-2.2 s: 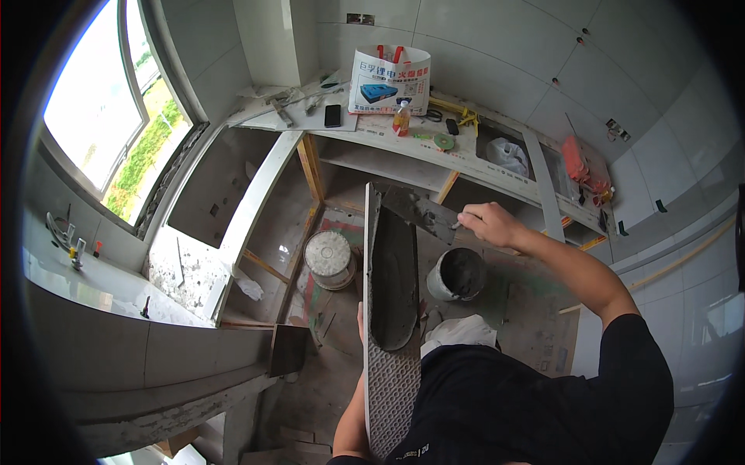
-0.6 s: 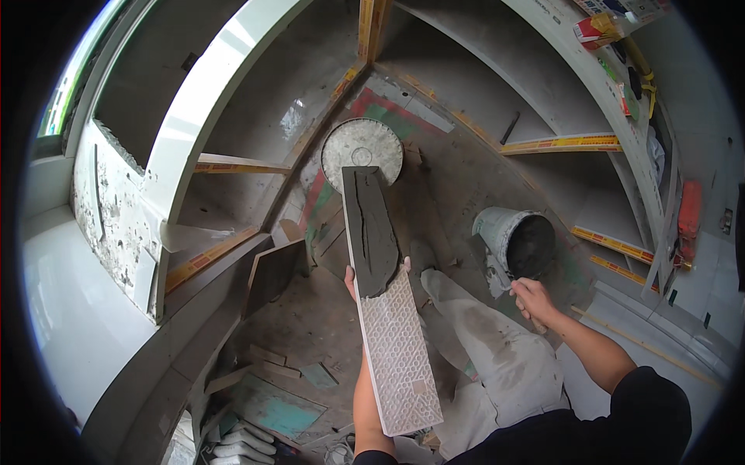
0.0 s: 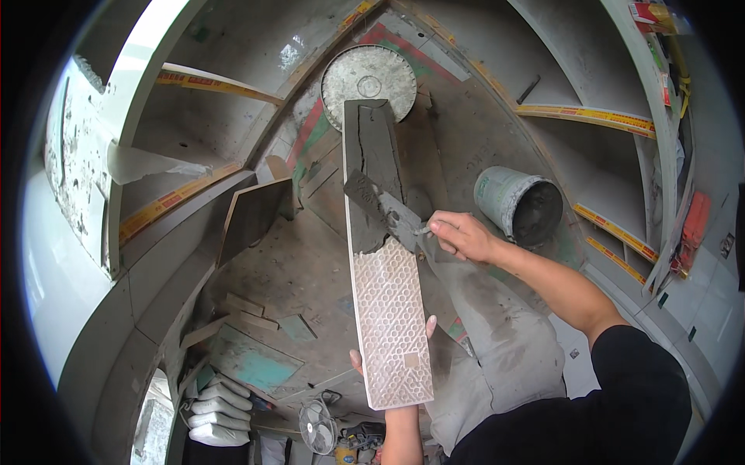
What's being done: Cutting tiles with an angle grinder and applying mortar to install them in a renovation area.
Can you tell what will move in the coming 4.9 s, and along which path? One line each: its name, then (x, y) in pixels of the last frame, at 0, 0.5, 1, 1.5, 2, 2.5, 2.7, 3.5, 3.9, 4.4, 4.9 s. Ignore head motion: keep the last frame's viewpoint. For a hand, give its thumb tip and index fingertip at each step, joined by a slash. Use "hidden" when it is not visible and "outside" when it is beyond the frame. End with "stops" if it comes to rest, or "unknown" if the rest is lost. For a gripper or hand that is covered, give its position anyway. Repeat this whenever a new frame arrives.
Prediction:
long white tile: (382, 250) (376, 253) (373, 249) (373, 249) (378, 247) (376, 258) (379, 256) (374, 257) (351, 255) (331, 243) (353, 257)
steel mortar trowel: (398, 219) (432, 279) (419, 163) (403, 213) (412, 329) (370, 255) (345, 357) (420, 242) (514, 248) (527, 235) (530, 250)
left hand: (348, 349)/(372, 301) (340, 356)/(368, 310) (343, 360)/(366, 319) (345, 355)/(367, 317) (350, 354)/(372, 326) (352, 346)/(374, 314) (361, 345)/(375, 322) (339, 351)/(364, 320) (328, 359)/(350, 325) (321, 362)/(333, 333) (340, 355)/(358, 322)
right hand: (434, 229)/(436, 243) (471, 296)/(475, 288) (445, 159)/(448, 178) (427, 202)/(439, 215) (443, 343)/(452, 335) (392, 255)/(407, 252) (377, 354)/(390, 343) (440, 268)/(451, 259) (517, 260)/(514, 270) (528, 254)/(526, 254) (536, 274)/(531, 280)

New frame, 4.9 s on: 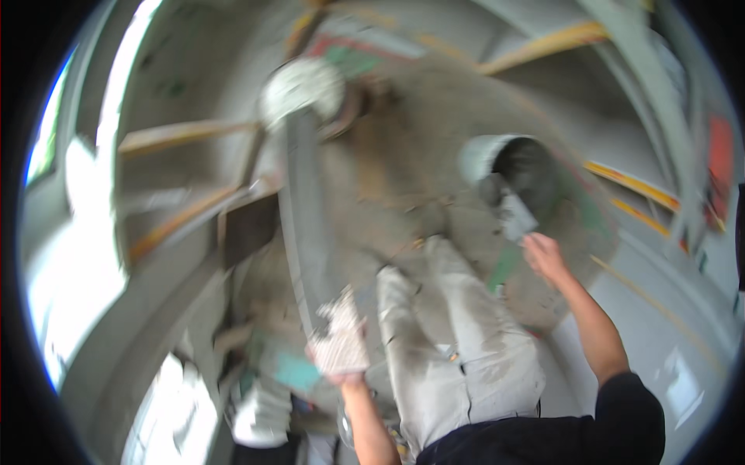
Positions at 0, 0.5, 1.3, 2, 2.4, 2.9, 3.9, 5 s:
long white tile: (312, 250) (323, 245) (329, 244) (320, 258) (339, 255) (324, 254) (328, 246) (325, 242)
steel mortar trowel: (514, 214) (403, 306) (354, 250) (386, 389) (340, 378) (445, 339) (399, 262) (340, 134)
left hand: (308, 342)/(325, 311) (318, 339)/(329, 318) (334, 325)/(343, 309) (336, 324)/(350, 301) (353, 325)/(361, 315) (322, 327)/(337, 305) (322, 331)/(335, 307) (315, 335)/(330, 301)
right hand: (527, 240)/(523, 248) (430, 320)/(420, 311) (372, 255)/(393, 249) (407, 394)/(421, 389) (352, 380)/(375, 379) (467, 350)/(474, 345) (422, 287)/(435, 278) (355, 132)/(366, 146)

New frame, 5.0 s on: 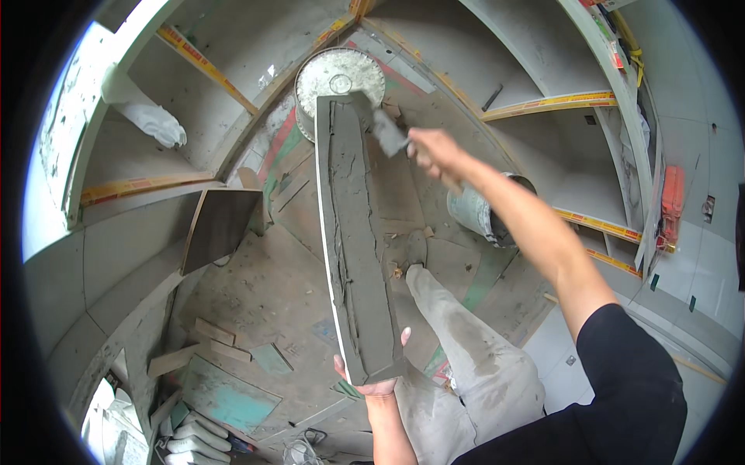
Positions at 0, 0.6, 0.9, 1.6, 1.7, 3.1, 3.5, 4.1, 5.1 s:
long white tile: (355, 244) (357, 236) (362, 240) (375, 224) (365, 226) (353, 229) (349, 233) (356, 239) (351, 241)
steel mortar trowel: (389, 133) (452, 172) (527, 231) (518, 234) (516, 221) (374, 216) (377, 198) (392, 250) (405, 251)
left hand: (334, 356)/(351, 316) (334, 321)/(369, 280) (336, 298)/(376, 263) (364, 295)/(397, 263) (360, 304)/(392, 271) (342, 350)/(369, 313) (339, 349)/(364, 313) (337, 356)/(365, 328) (335, 353)/(356, 316)
right hand: (407, 134)/(410, 152) (469, 179)/(466, 199) (532, 250)/(537, 250) (524, 251)/(523, 262) (527, 243)/(524, 253) (401, 214)/(416, 229) (405, 218)/(409, 211) (432, 255)/(430, 271) (436, 263)/(440, 262)

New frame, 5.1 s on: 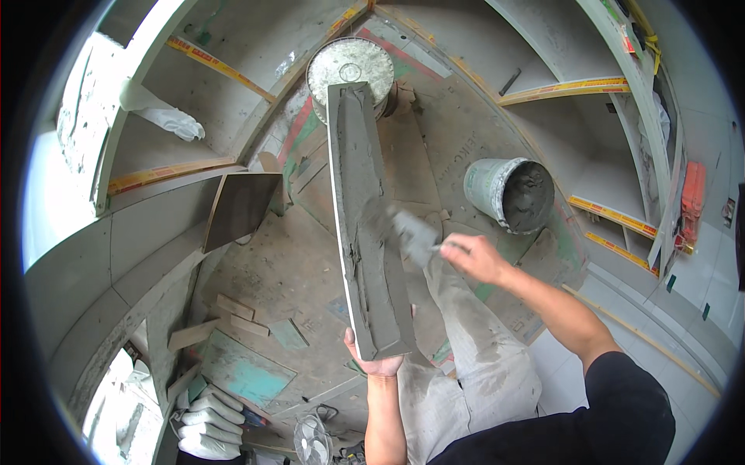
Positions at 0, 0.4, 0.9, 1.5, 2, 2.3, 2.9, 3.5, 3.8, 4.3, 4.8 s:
long white tile: (363, 223) (359, 225) (364, 225) (362, 221) (363, 221) (362, 223) (367, 225) (362, 222) (365, 219) (361, 223) (381, 323)
steel mortar trowel: (413, 234) (420, 144) (384, 148) (402, 181) (404, 137) (505, 206) (397, 204) (589, 129) (493, 190) (526, 215) hidden
left hand: (346, 327)/(367, 294) (340, 333)/(360, 293) (343, 337)/(369, 291) (347, 335)/(365, 295) (340, 330)/(365, 289) (326, 270)/(378, 231) (339, 265)/(376, 230) (327, 270)/(373, 231) (330, 264)/(381, 227) (336, 271)/(382, 238) (411, 396)/(375, 343)
right hand: (442, 245)/(447, 245) (443, 157)/(449, 165) (392, 193)/(394, 177) (436, 193)/(441, 203) (424, 141)/(427, 160) (517, 222)/(515, 235) (445, 211)/(453, 199) (526, 271)/(523, 239) (488, 262)/(493, 241) (519, 234)/(525, 223) (517, 247)/(513, 249)

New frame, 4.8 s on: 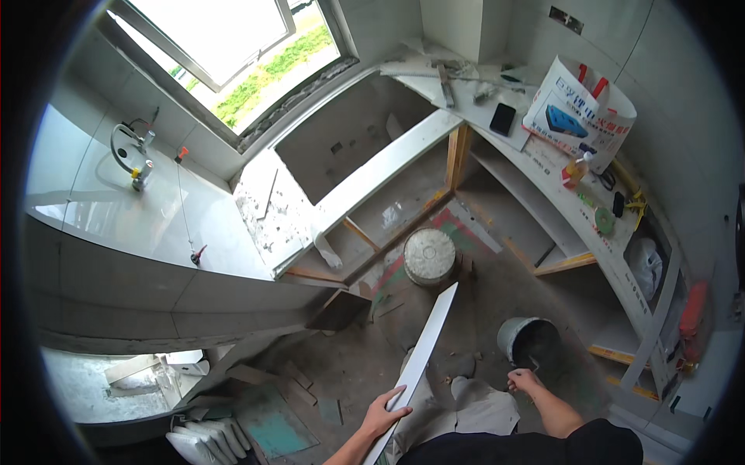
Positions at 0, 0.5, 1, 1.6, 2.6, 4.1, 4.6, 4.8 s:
long white tile: (410, 374) (414, 272) (372, 180) (310, 125) (278, 82) (285, 102) (292, 109) (295, 111)
left hand: (411, 408)/(404, 386) (392, 344)/(386, 302) (374, 252)/(361, 204) (291, 145)/(299, 114) (254, 96)/(263, 80) (266, 122)/(272, 100) (277, 127)/(281, 101) (279, 131)/(282, 104)
right hand: (508, 374)/(506, 376) (507, 330)/(505, 334) (453, 162)/(445, 174) (371, 115)/(372, 121) (322, 77)/(321, 82) (326, 88)/(327, 91) (334, 90)/(336, 94) (335, 92)/(338, 96)

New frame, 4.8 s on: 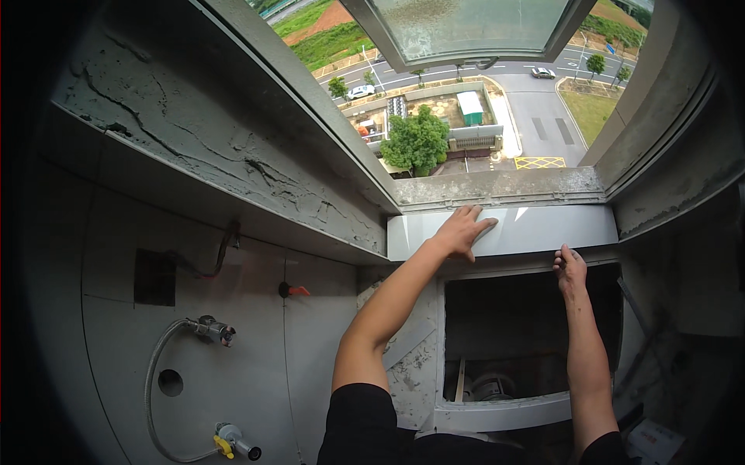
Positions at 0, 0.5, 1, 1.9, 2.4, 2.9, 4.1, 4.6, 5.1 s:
left hand: (469, 259)/(498, 219) (471, 258)/(498, 218) (489, 258)/(490, 229) unknown
right hand: (564, 243)/(562, 249) (566, 243)/(564, 249) (569, 241)/(567, 253) (544, 303)/(540, 310) (563, 266)/(558, 293) (445, 209)/(450, 232) (444, 205)/(448, 225) (442, 205)/(447, 225) (452, 204)/(455, 223)

